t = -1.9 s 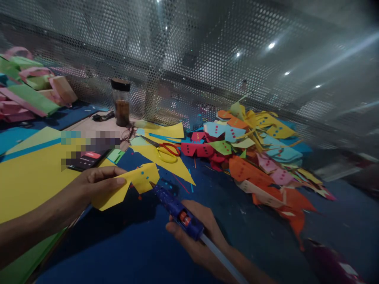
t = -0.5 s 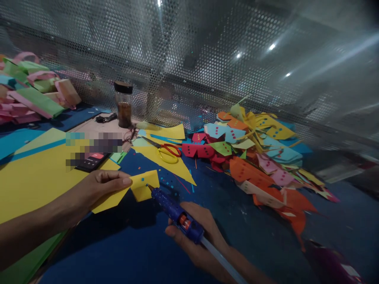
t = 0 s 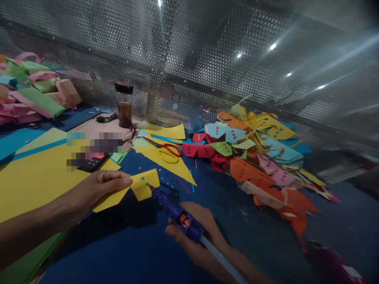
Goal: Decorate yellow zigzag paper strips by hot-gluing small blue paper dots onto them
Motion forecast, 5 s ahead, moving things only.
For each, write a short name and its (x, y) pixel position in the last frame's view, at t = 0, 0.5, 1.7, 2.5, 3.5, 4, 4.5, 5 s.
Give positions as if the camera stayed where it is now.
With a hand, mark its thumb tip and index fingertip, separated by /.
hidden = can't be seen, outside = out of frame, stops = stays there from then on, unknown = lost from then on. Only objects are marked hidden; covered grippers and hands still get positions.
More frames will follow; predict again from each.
left hand: (138, 186)/(133, 189) (137, 185)/(130, 193) (137, 184)/(122, 199) (135, 184)/(120, 199) (136, 181)/(121, 199) (136, 186)/(126, 194) (135, 186)/(127, 187) (135, 186)/(128, 188)

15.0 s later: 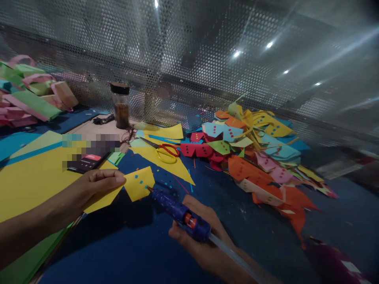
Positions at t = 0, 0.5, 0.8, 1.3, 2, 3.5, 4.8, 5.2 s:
blue hot glue gun: (182, 215) (181, 216) (180, 217) (181, 214) (180, 215) (186, 195) stops
right hand: (170, 229)/(178, 234) (168, 232)/(177, 233) (168, 231)/(176, 232) (168, 229)/(176, 230) (168, 229)/(176, 231) (177, 202)/(174, 221) stops

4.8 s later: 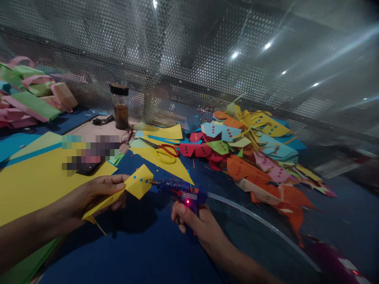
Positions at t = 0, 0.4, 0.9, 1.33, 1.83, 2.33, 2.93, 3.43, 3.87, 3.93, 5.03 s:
yellow zigzag paper strip: (127, 187) (127, 188) (128, 187) (129, 185) (146, 206) (159, 204) (165, 187) (152, 182) (155, 182) stops
blue hot glue gun: (184, 194) (184, 194) (188, 193) (196, 195) (200, 192) (204, 184) (208, 175) (195, 191) (183, 207) (183, 208) (180, 210)
left hand: (127, 185)/(135, 186) (129, 186)/(134, 192) (129, 183)/(134, 187) (131, 182)/(131, 182) (147, 199)/(144, 203) (154, 196)/(150, 195) (147, 185)/(141, 191) (144, 180)/(141, 180) (145, 183)/(140, 186) stops
right hand: (176, 201)/(173, 220) (175, 201)/(173, 221) (178, 200)/(174, 219) (183, 204)/(179, 214) (190, 200)/(178, 207) (194, 190)/(179, 185) (198, 179)/(186, 177) unknown

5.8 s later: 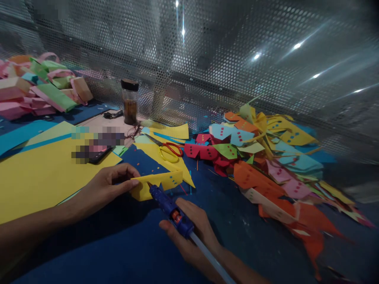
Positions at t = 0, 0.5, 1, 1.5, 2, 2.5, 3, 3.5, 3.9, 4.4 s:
yellow zigzag paper strip: (154, 181) (154, 181) (154, 181) (154, 181) (154, 180) (150, 178) (148, 160) stops
blue hot glue gun: (172, 211) (172, 213) (172, 213) (172, 213) (174, 212) (185, 199) (201, 194) (187, 196) stops
left hand: (142, 180)/(139, 183) (142, 181)/(139, 184) (142, 179)/(139, 183) (141, 180)/(138, 183) (142, 179)/(138, 182) (141, 176)/(138, 178) (132, 163)/(128, 165) stops
right hand: (159, 219)/(180, 229) (158, 220)/(179, 228) (159, 220)/(179, 229) (159, 220)/(179, 228) (160, 220)/(181, 229) (172, 210)/(176, 220) (188, 196)/(192, 212) (178, 202)/(180, 206) (176, 202)/(181, 210) (177, 202)/(178, 207)

